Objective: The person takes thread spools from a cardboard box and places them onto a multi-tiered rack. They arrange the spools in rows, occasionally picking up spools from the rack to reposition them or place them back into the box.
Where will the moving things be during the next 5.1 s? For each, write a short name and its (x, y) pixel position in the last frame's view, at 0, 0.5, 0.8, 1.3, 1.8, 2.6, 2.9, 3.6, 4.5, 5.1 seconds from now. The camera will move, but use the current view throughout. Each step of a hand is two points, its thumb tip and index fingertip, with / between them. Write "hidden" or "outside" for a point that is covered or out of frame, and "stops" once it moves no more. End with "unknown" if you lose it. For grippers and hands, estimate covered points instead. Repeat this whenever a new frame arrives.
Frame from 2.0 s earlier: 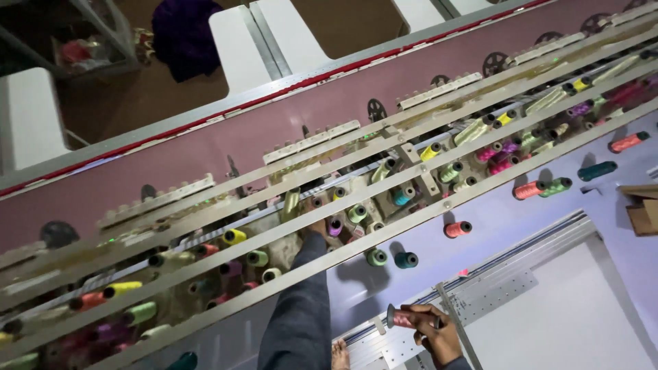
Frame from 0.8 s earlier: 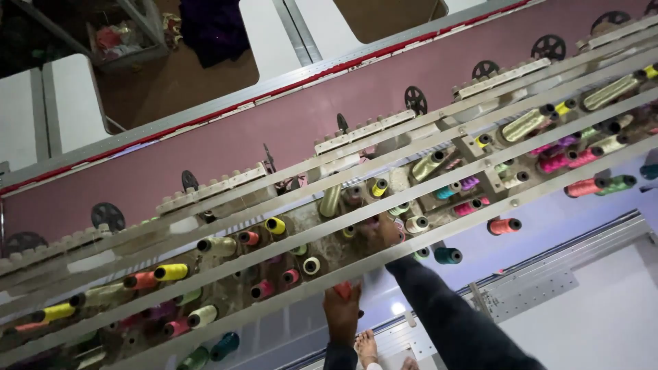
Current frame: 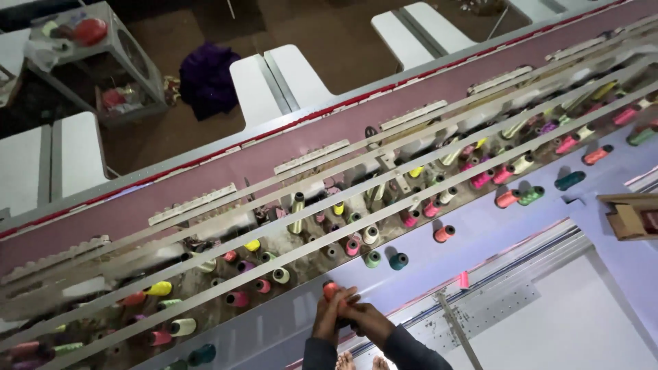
coral orange thread spool: (331, 293) (383, 316) (430, 287) (429, 274) (334, 277) (335, 296) (339, 277) (337, 279) (370, 274) (408, 333)
left hand: (349, 289)/(351, 290) (315, 276)/(323, 275) (309, 285)/(321, 287) (306, 301)/(320, 304) (321, 302)/(330, 308) (321, 275)/(324, 286) (317, 282)/(323, 291) (339, 285)/(338, 292) (312, 275)/(320, 284) (299, 284)/(302, 287)
right hand: (341, 302)/(341, 318) (392, 334)/(384, 318) (438, 273)/(434, 292) (439, 270)/(445, 272) (349, 293)/(347, 281) (331, 272)/(318, 256) (352, 268)/(345, 244) (341, 275)/(329, 256) (376, 266)/(376, 253) (384, 346)/(386, 336)

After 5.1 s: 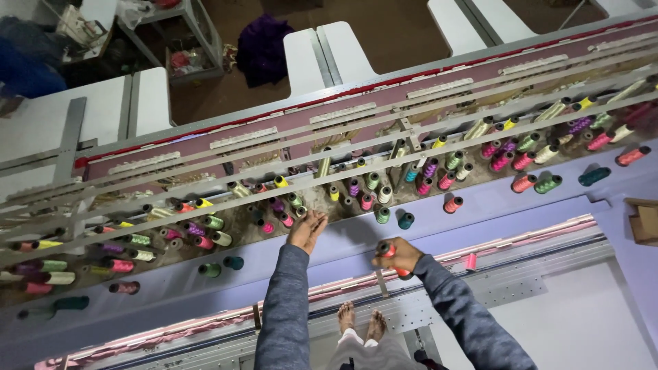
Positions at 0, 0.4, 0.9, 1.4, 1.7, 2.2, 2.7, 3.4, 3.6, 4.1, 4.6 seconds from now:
coral orange thread spool: (394, 259) (418, 237) (436, 293) (356, 340) (352, 329) (357, 314) (374, 264) (358, 230) (363, 233) (365, 223) (365, 223)
left hand: (314, 211)/(316, 214) (297, 214)/(297, 212) (283, 279)/(283, 275) (356, 311)/(362, 315) (335, 292)/(339, 302) (347, 290)/(350, 297) (343, 283)/(343, 277) (327, 279)/(325, 272) (319, 288)/(319, 281) (235, 314)/(235, 304) (155, 327)/(161, 318)
right hand: (372, 265)/(376, 260) (407, 245)/(413, 238) (427, 295)/(432, 286) (349, 344)/(350, 328) (348, 330)/(345, 316) (354, 298)/(357, 295) (360, 253)/(367, 252) (355, 231)/(361, 226) (361, 241)/(373, 228) (297, 278)/(309, 260) (182, 310)/(189, 289)

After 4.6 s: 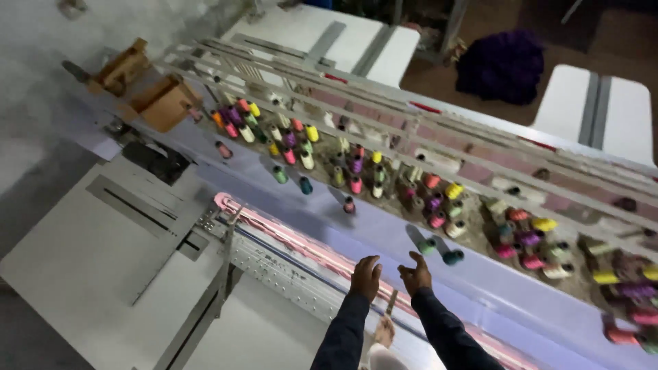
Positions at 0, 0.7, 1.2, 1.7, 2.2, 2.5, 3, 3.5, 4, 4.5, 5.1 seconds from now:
dusty pink thread spool: (349, 205) (349, 205) (350, 199) (353, 207) (416, 226) (446, 246) (501, 282) (587, 328) (552, 321) (545, 299) (537, 287)
left hand: (381, 262)/(380, 255) (338, 211)/(341, 208) (321, 198)/(329, 200) (349, 195)/(351, 188) (400, 229)/(396, 242) (434, 266)/(429, 276) (462, 312)/(451, 318) (430, 280)/(424, 294) (457, 275)/(459, 271) (486, 258)/(488, 253) (504, 230)/(502, 207)
right hand: (400, 264)/(412, 250) (354, 214)/(355, 195) (354, 211)/(349, 207) (366, 214)/(367, 218) (419, 238)/(419, 230) (448, 258)/(444, 251) (502, 285)/(490, 273) (580, 328)/(582, 317) (555, 330)/(553, 318) (549, 305)/(551, 306) (542, 297)/(538, 295)

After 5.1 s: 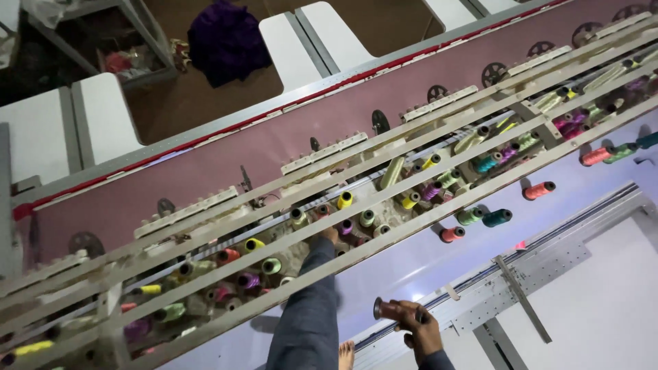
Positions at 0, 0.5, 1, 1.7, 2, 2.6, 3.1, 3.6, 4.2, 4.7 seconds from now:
dusty pink thread spool: (389, 309) (370, 291) (334, 218) (328, 215) stops
coral orange thread spool: (323, 211) (322, 214) (312, 269) (322, 291) (343, 309) (380, 328) (438, 293) (360, 299) (350, 301) (371, 313)
left hand: (335, 226)/(316, 208) (333, 220)/(332, 210) (322, 273)/(313, 262) (335, 293)/(330, 290) (354, 306)/(349, 311) (350, 282)/(356, 283) (330, 303)/(340, 301) (341, 303)/(348, 311) (344, 276)/(345, 281) (333, 279)/(341, 287)
right hand: (399, 310)/(396, 304) (376, 293)/(377, 284) (329, 225)/(333, 210) (362, 312)/(351, 294) (373, 327)/(358, 322) (396, 353)/(396, 338) (443, 275)/(446, 283) (376, 308)/(370, 294) (345, 272)/(333, 255) (362, 321)/(365, 292)

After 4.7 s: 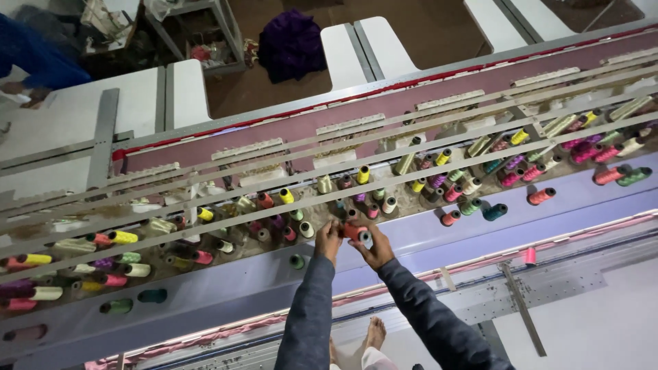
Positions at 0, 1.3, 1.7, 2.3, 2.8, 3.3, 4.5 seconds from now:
coral orange thread spool: (357, 234) (457, 272) (381, 324) (390, 324) (375, 319) (381, 323) (377, 281)
left hand: (337, 220)/(342, 229) (278, 267)/(281, 270) (356, 317)/(362, 318) (360, 292)/(365, 307) (361, 303)/(366, 308) (358, 271)/(359, 281) (339, 282)/(348, 281)
right hand: (349, 240)/(355, 218) (447, 279)/(453, 268) (370, 335)/(371, 325) (376, 326)/(372, 321) (368, 320)/(367, 310) (369, 316)/(360, 304) (360, 277)/(373, 279)

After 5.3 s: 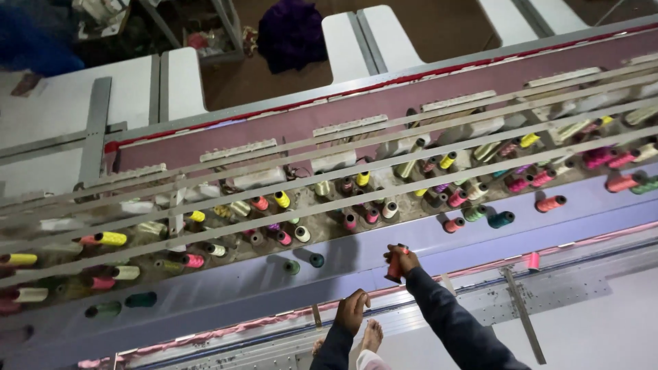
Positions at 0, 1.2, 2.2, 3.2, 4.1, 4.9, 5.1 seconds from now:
coral orange thread spool: (396, 263) (389, 232) stops
dusty pink thread spool: (14, 335) (14, 335) (14, 335) (47, 320) outside outside outside
left hand: (364, 294)/(366, 305) (276, 307)/(282, 309) outside outside (26, 319)/(44, 316) outside outside
right hand: (388, 246)/(388, 250) (284, 311)/(288, 318) (103, 327)/(94, 331) (57, 319)/(51, 306) outside outside outside

